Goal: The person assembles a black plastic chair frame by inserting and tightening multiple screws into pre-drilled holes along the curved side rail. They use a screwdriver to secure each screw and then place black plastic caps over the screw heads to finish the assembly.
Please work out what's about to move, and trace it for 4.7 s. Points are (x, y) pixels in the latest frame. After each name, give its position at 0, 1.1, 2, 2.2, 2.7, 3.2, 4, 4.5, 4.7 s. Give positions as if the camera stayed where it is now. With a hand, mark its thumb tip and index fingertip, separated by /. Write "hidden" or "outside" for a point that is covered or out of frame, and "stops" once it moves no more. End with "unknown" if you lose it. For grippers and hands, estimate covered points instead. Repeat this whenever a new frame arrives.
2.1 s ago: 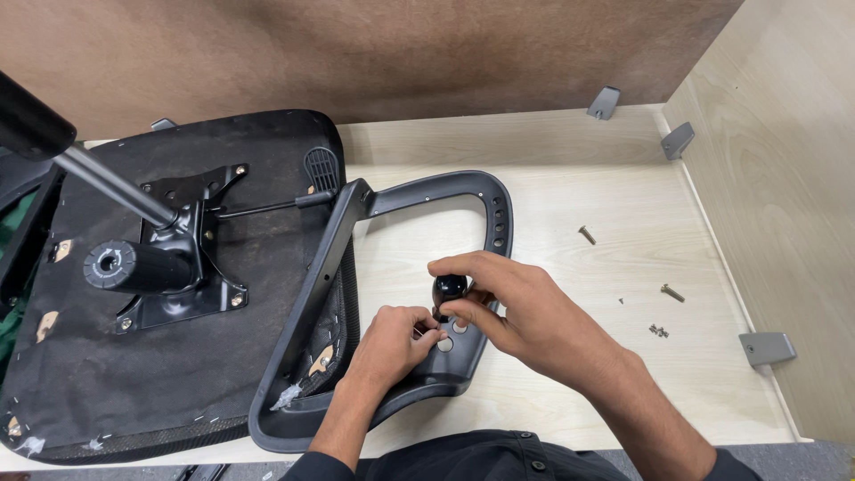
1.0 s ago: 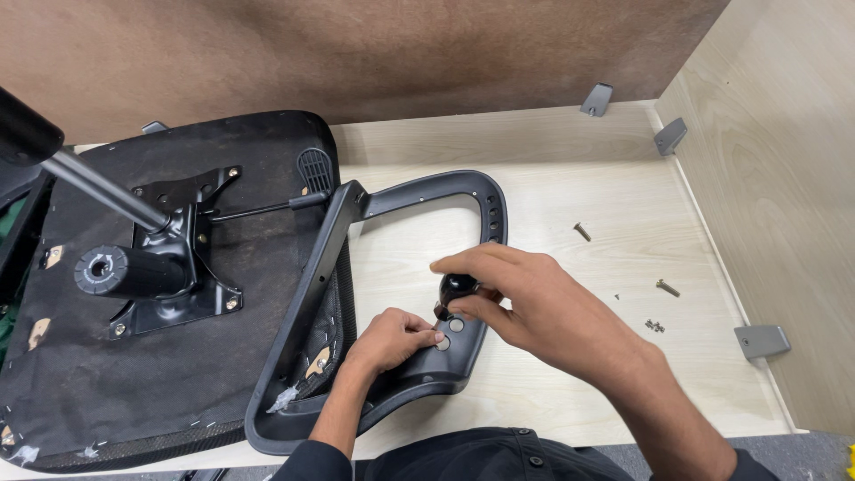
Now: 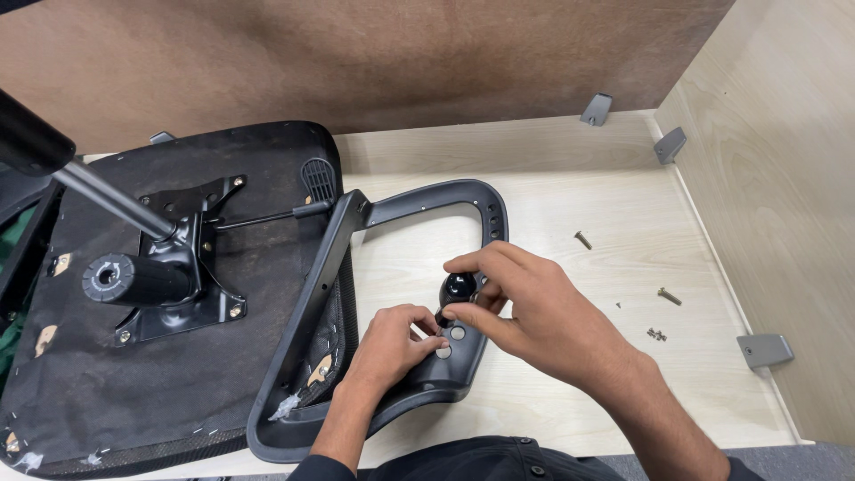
right hand: (454, 315)/(450, 272) (450, 315)/(443, 276) (460, 311)/(456, 265) (461, 312)/(453, 275) (460, 317)/(454, 280) (468, 317)/(447, 274) (472, 313)/(451, 267) (464, 308)/(457, 270) (459, 311)/(463, 276)

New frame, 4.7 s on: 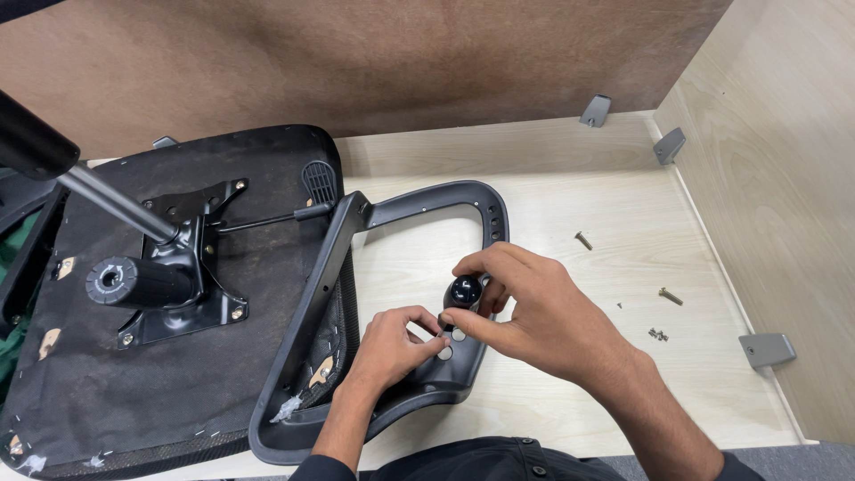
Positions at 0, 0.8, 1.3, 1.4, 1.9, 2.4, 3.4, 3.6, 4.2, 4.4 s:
black-handled screwdriver: (461, 295) (455, 297) (458, 289) (459, 290) (459, 292) (459, 294) (459, 305) (459, 307) (476, 287) (501, 272)
left hand: (444, 343)/(438, 338) (438, 348)/(436, 336) (444, 345)/(438, 338) (447, 344)/(437, 338) (448, 344)/(440, 338) (444, 344)/(439, 336) (441, 348)/(439, 339) (440, 346)/(437, 339) (453, 343)/(443, 327) (461, 335)/(452, 313)
right hand: (455, 315)/(460, 279) (455, 318)/(450, 281) (455, 310)/(446, 270) (450, 314)/(450, 274) (449, 315)/(449, 278) (452, 319)/(452, 275) (452, 331)/(451, 289) (440, 334)/(457, 295) (459, 312)/(471, 274) (481, 288)/(494, 253)

